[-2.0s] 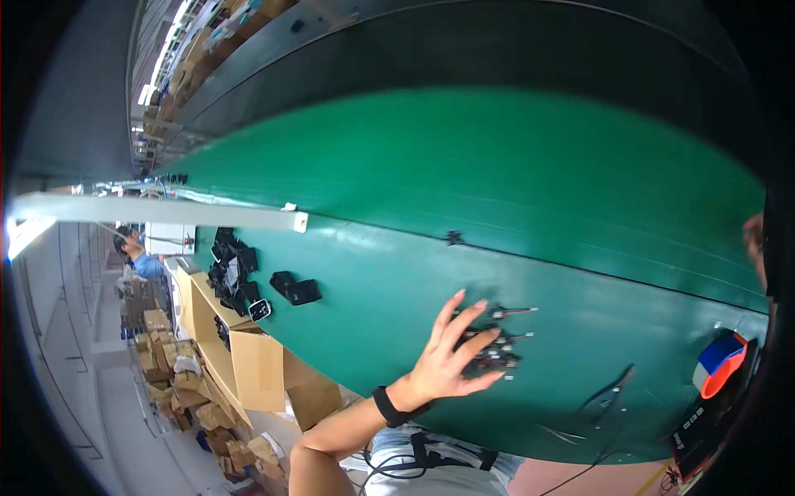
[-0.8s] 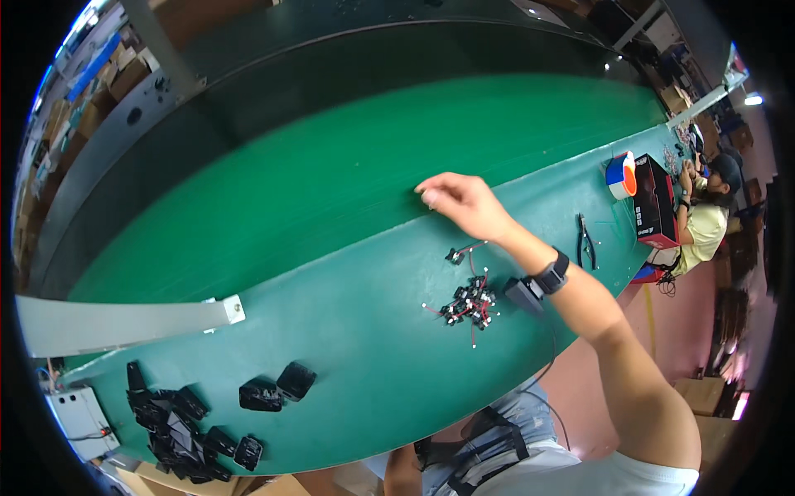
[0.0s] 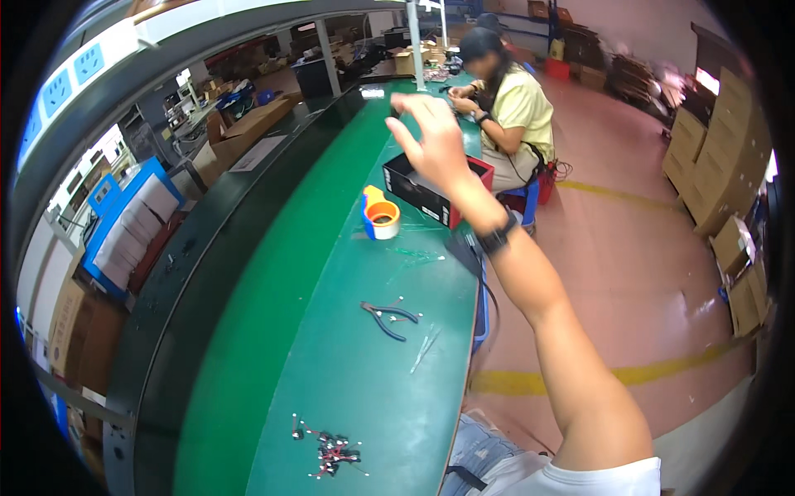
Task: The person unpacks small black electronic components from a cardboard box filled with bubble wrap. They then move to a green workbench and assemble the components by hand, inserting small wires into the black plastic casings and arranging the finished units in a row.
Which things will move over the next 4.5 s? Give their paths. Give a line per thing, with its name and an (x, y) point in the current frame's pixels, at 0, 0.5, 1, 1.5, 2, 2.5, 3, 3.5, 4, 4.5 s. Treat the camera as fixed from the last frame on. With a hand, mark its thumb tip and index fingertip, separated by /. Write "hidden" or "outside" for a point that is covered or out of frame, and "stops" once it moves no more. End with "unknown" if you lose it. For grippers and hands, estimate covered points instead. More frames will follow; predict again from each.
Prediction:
small wired circuit component: (298, 434) (298, 434) (298, 434) (290, 433) (276, 449) outside outside outside outside outside
left hand: (402, 494)/(392, 486) outside outside outside outside outside outside outside/(279, 494) outside/(314, 488) outside/(326, 486)
right hand: (391, 141)/(405, 113) (368, 409)/(356, 389) (369, 394)/(366, 391) (293, 409)/(278, 400) (286, 460)/(277, 451) outside/(304, 495) outside outside outside outside

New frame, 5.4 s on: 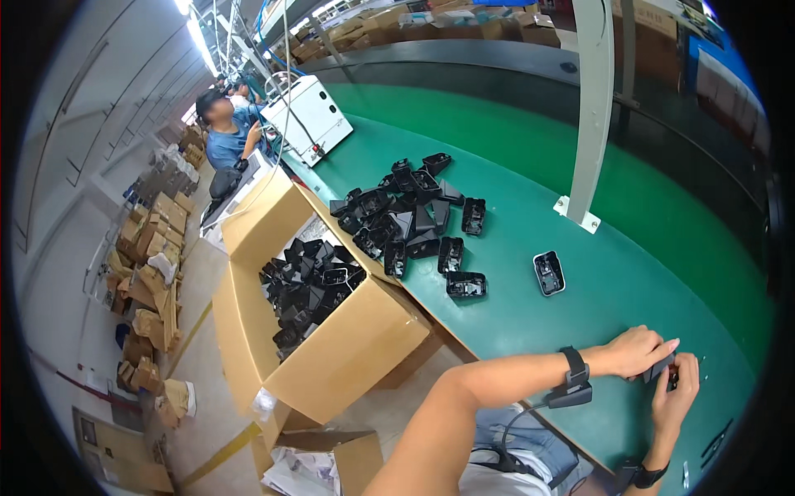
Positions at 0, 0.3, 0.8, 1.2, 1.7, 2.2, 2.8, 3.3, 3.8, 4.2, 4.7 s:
black plastic casing: (660, 368) (665, 365) (661, 375) (662, 360) (671, 340) (675, 346) (677, 337) (672, 345) stops
left hand: (672, 337)/(648, 366) (677, 330)/(658, 366) (675, 330)/(663, 379) (662, 340)/(667, 358) (647, 371)/(679, 326) (654, 361)/(681, 328) (654, 363)/(677, 312) (653, 375)/(678, 328) (658, 376)/(671, 326) (661, 366)/(665, 326) (662, 364)/(668, 325)
right hand: (668, 368)/(672, 365) (669, 364)/(673, 362) (671, 360)/(674, 362) (663, 358)/(675, 345) (664, 357)/(672, 352) (663, 356)/(670, 348) (667, 355)/(673, 354) (660, 360)/(662, 357) (672, 360)/(658, 361) (674, 349)/(658, 350) (675, 351)/(663, 349)

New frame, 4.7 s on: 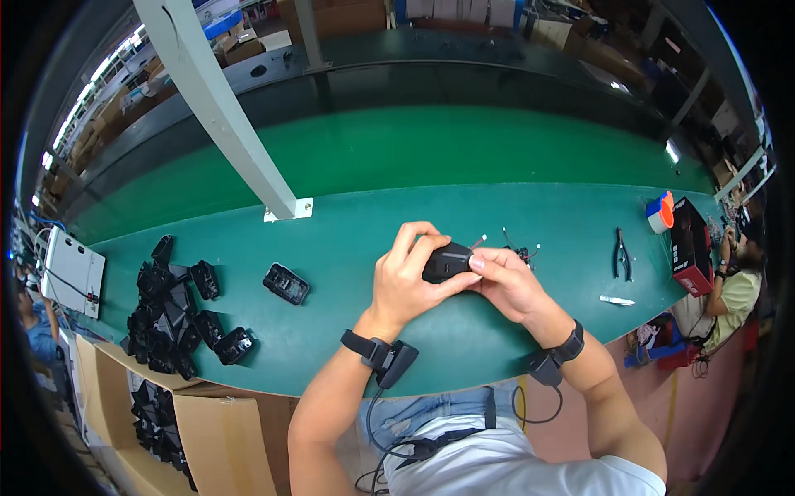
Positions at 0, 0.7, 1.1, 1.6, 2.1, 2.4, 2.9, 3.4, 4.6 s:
black plastic casing: (447, 262) (459, 266) (466, 265) (460, 261) (427, 146) (433, 151) (387, 156) stops
black plastic casing: (287, 284) (287, 284) (287, 284) (287, 284) (287, 284) (287, 284) (287, 284) (377, 295) (425, 298)
small wired circuit component: hidden hidden hidden hidden hidden hidden (487, 259) (463, 243) (451, 282)
left hand: (471, 275)/(445, 242) (484, 285)/(454, 247) (477, 285)/(463, 243) (474, 279)/(457, 239) (418, 234)/(392, 199) (414, 233)/(397, 208) (314, 296)/(288, 264) (382, 304)/(383, 264) (449, 296)/(450, 284)
right hand: (474, 256)/(461, 263) (481, 259)/(480, 243) (488, 248)/(487, 241) (487, 246)/(482, 242) (434, 167)/(432, 156) (447, 171)/(437, 159) (491, 263)/(496, 243) (469, 247)/(457, 233) (464, 288)/(457, 275)

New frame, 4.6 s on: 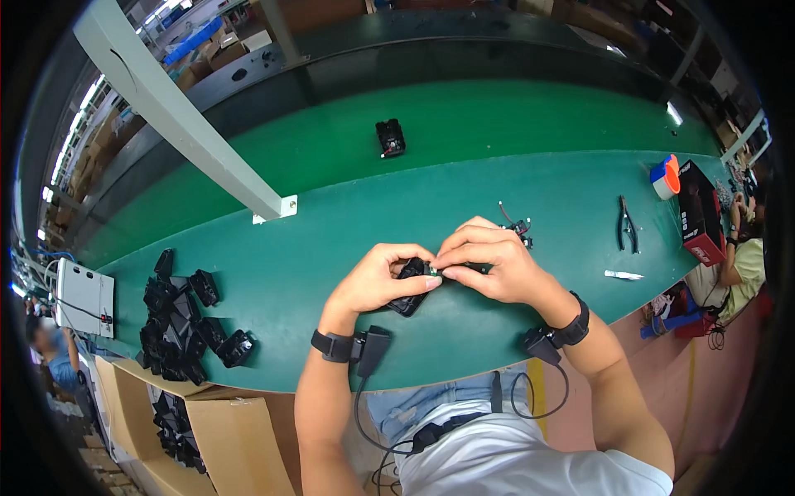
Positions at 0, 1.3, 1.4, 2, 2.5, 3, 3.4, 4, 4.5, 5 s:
black plastic casing: (409, 288) (425, 258) (426, 258) (414, 256) (432, 262) (437, 253) (445, 146) (439, 125) stops
black plastic casing: (236, 348) (236, 348) (236, 348) (236, 348) (236, 348) (236, 348) (236, 348) (258, 343) (399, 236) (422, 258)
small wired circuit component: hidden hidden hidden hidden hidden hidden (452, 262) (452, 262) (443, 253) (430, 265)
left hand: (436, 283)/(438, 270) (422, 232)/(436, 224) (425, 232)/(438, 225) (399, 225)/(414, 215) (407, 231)/(418, 213) (412, 232)/(424, 220) (336, 271)/(329, 251) (278, 335)/(249, 327) (420, 260)/(392, 202) (444, 282)/(421, 225)
right hand: (449, 274)/(440, 262) (443, 268)/(442, 255) (442, 269)/(441, 257) (421, 290)/(418, 260) (423, 294)/(421, 272) (458, 247)/(437, 254) (452, 177)/(451, 162) (482, 183)/(471, 163) (453, 256)/(443, 247) (444, 267)/(440, 259)

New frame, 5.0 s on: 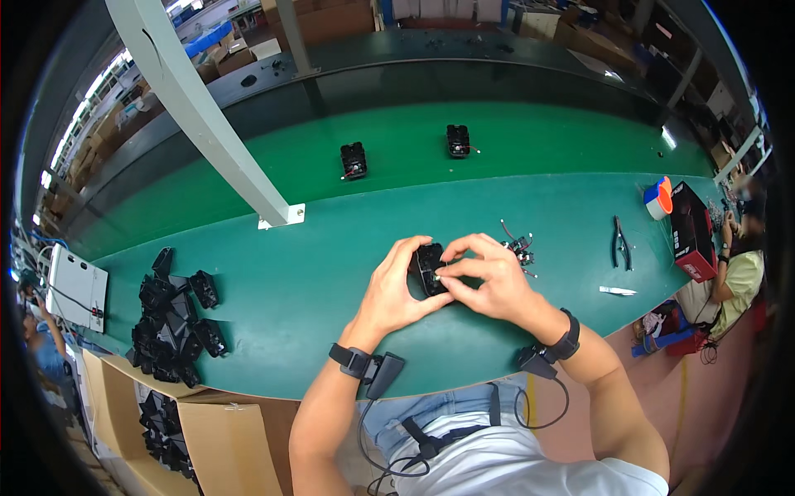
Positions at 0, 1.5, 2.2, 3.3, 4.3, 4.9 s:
black plastic casing: (430, 269) (410, 164) (366, 164) stops
black plastic casing: (212, 337) (212, 337) (212, 337) (371, 291) (433, 257) (425, 253)
small wired circuit component: hidden hidden hidden (428, 217) (447, 242) (445, 256)
left hand: (448, 294)/(429, 238) (326, 294)/(301, 268) (252, 335)/(217, 324) (386, 294)/(357, 242) (446, 277)/(439, 243) (442, 280)/(435, 250)
right hand: (449, 279)/(446, 271) (417, 186)/(417, 177) (479, 236)/(474, 199) (432, 229)/(430, 215) (451, 249)/(453, 236) (451, 257)/(455, 258)

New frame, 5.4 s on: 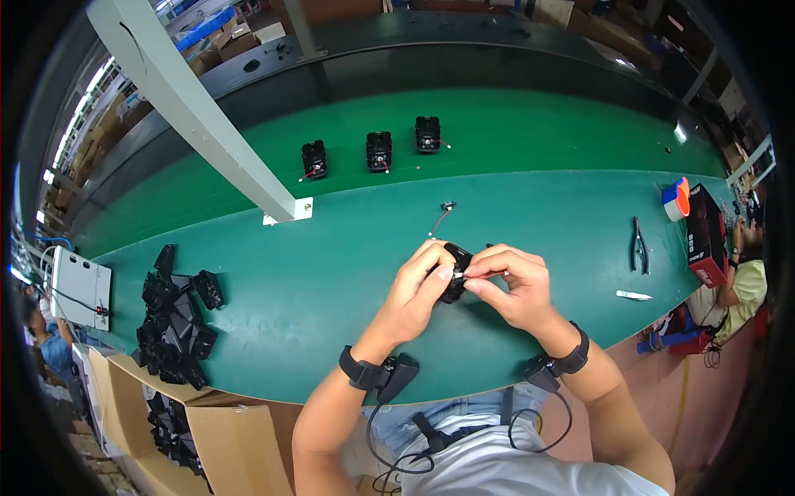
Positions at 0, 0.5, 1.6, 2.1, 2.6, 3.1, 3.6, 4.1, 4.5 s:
black plastic casing: (452, 273) (458, 257) (458, 264) (466, 271) (455, 294) (471, 150) (452, 145) stops
black plastic casing: (207, 290) (207, 290) (207, 290) (207, 290) (207, 290) (207, 290) (228, 279) (424, 236) (446, 252)
small wired circuit component: (448, 207) (448, 207) (448, 207) (448, 207) (448, 207) (448, 207) (448, 207) (470, 211) (461, 262)
left hand: (449, 271)/(450, 276) (465, 293)/(468, 250) (460, 293)/(456, 223) (477, 299)/(459, 230) (480, 302)/(453, 243) (249, 260)/(218, 227) (240, 296)/(215, 256) (433, 257)/(412, 201) (459, 281)/(438, 217)
right hand: (464, 281)/(468, 271) (478, 273)/(480, 266) (479, 274)/(481, 272) (487, 289)/(472, 281) (489, 274)/(462, 283) (475, 165)/(475, 149) (468, 166)/(466, 143) (474, 207)/(473, 205) (468, 263)/(468, 255)

